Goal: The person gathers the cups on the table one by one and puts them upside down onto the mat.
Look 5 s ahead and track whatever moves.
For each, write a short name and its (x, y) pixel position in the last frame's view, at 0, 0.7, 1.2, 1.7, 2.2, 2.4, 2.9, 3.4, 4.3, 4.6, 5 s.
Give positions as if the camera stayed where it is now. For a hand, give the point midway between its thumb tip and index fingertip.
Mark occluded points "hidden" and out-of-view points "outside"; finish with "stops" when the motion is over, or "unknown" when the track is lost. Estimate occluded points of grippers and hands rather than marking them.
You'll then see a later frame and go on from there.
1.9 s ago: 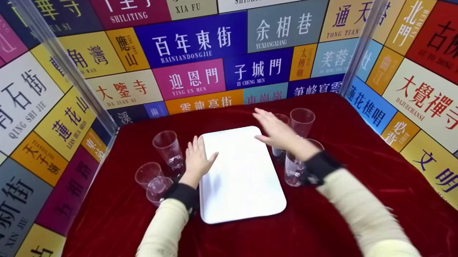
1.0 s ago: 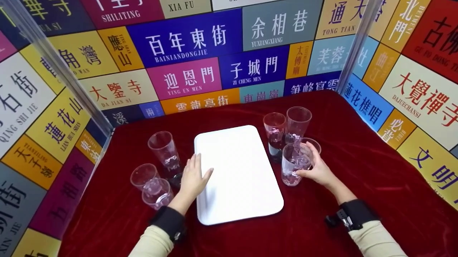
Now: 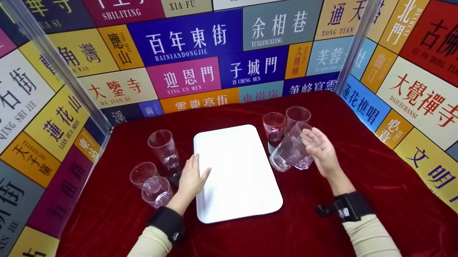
tall clear glass: (291, 148) (265, 145) (255, 145) (254, 145) (245, 138) (233, 125) (205, 125) (208, 128) (209, 133) (205, 134) (205, 135)
left hand: (208, 158) (224, 154) (254, 143) (255, 146) (247, 135) (235, 122) (208, 119) (211, 122) (207, 128) (205, 135) (207, 139)
right hand: (312, 135) (286, 140) (271, 141) (268, 145) (267, 144) (275, 146) (305, 153) (309, 155) (308, 160) (311, 160) (312, 161)

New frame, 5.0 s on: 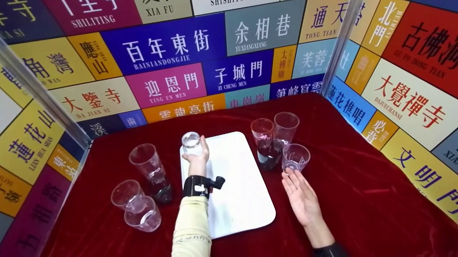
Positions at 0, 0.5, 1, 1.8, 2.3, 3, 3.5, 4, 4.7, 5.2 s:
short clear faceted glass: (295, 158) (295, 158) (295, 158) (295, 160) (295, 161) (299, 145) (276, 154) (263, 162) (239, 160) (188, 161)
left hand: (194, 148) (191, 149) (240, 162) (206, 194) (201, 198) (203, 189) (228, 170) (252, 159) (238, 159) (198, 160)
right hand: (303, 171) (305, 172) (311, 168) (305, 153) (302, 154) (306, 138) (291, 147) (277, 158) (267, 161) (284, 165)

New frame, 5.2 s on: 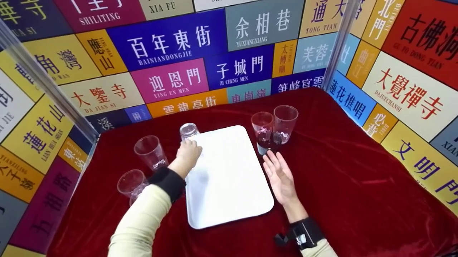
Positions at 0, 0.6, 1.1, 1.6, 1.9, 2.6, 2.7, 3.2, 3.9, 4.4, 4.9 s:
smoky gray glass: (268, 145) (268, 145) (268, 145) (268, 145) (268, 145) (269, 147) (269, 147) (267, 144) (246, 155) (241, 164) (234, 162)
left hand: (200, 151) (207, 156) (208, 155) (214, 139) (189, 162) (178, 202) (175, 203) (180, 201) (225, 167) (239, 165) (231, 163)
right hand: (282, 155) (286, 156) (289, 157) (301, 148) (295, 138) (275, 140) (274, 140) (273, 140) (257, 148) (251, 160) (252, 159)

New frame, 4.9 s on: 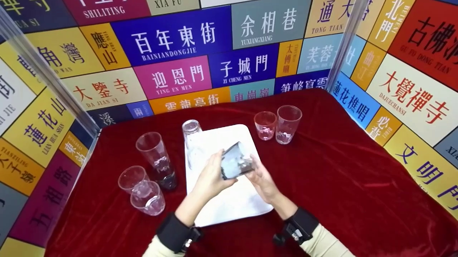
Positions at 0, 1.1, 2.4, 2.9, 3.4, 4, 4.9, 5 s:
smoky gray glass: (237, 161) (199, 187) (197, 177) stops
tall clear cup with print: (287, 124) (287, 124) (287, 124) (287, 124) (286, 124) (286, 124) (268, 121) (262, 124)
left hand: (234, 162) (207, 171) (198, 163) (184, 186) (177, 190) (175, 191) (198, 172) (202, 166)
right hand: (255, 159) (269, 164) (308, 135) (305, 118) (296, 114) (293, 115) (277, 109) (271, 112)

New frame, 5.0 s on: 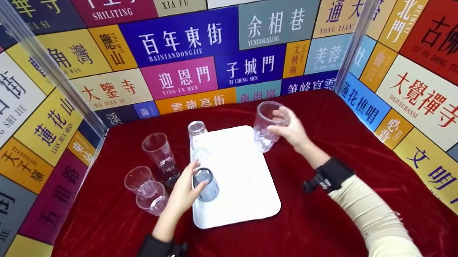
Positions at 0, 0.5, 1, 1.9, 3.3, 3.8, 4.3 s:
tall clear cup with print: (269, 127) (232, 150) (232, 152) (230, 151) (205, 203) (204, 203) (208, 204)
left hand: (208, 168) (231, 157) (233, 162) (223, 153) (216, 190) (221, 195) (125, 164)
right hand: (278, 115) (244, 136) (243, 140) (254, 144) (281, 147) (281, 148) (295, 145)

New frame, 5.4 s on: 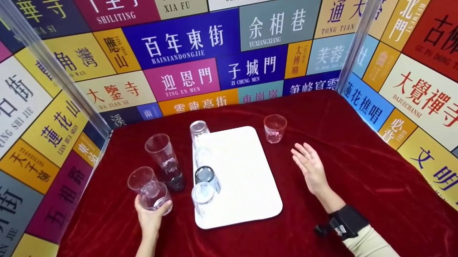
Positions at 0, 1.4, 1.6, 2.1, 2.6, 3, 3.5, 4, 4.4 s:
clear glass tumbler: (155, 198) (205, 137) (225, 134) (241, 139) (240, 140) (241, 117) (243, 128) (245, 133) (246, 135)
left hand: (159, 195) (200, 135) (220, 134) (235, 138) (235, 141) (220, 147) (197, 153) (194, 155) (192, 157)
right hand: (306, 146) (305, 144) (307, 142) (271, 130) (252, 134) (251, 108) (245, 121) (247, 126) (247, 110)

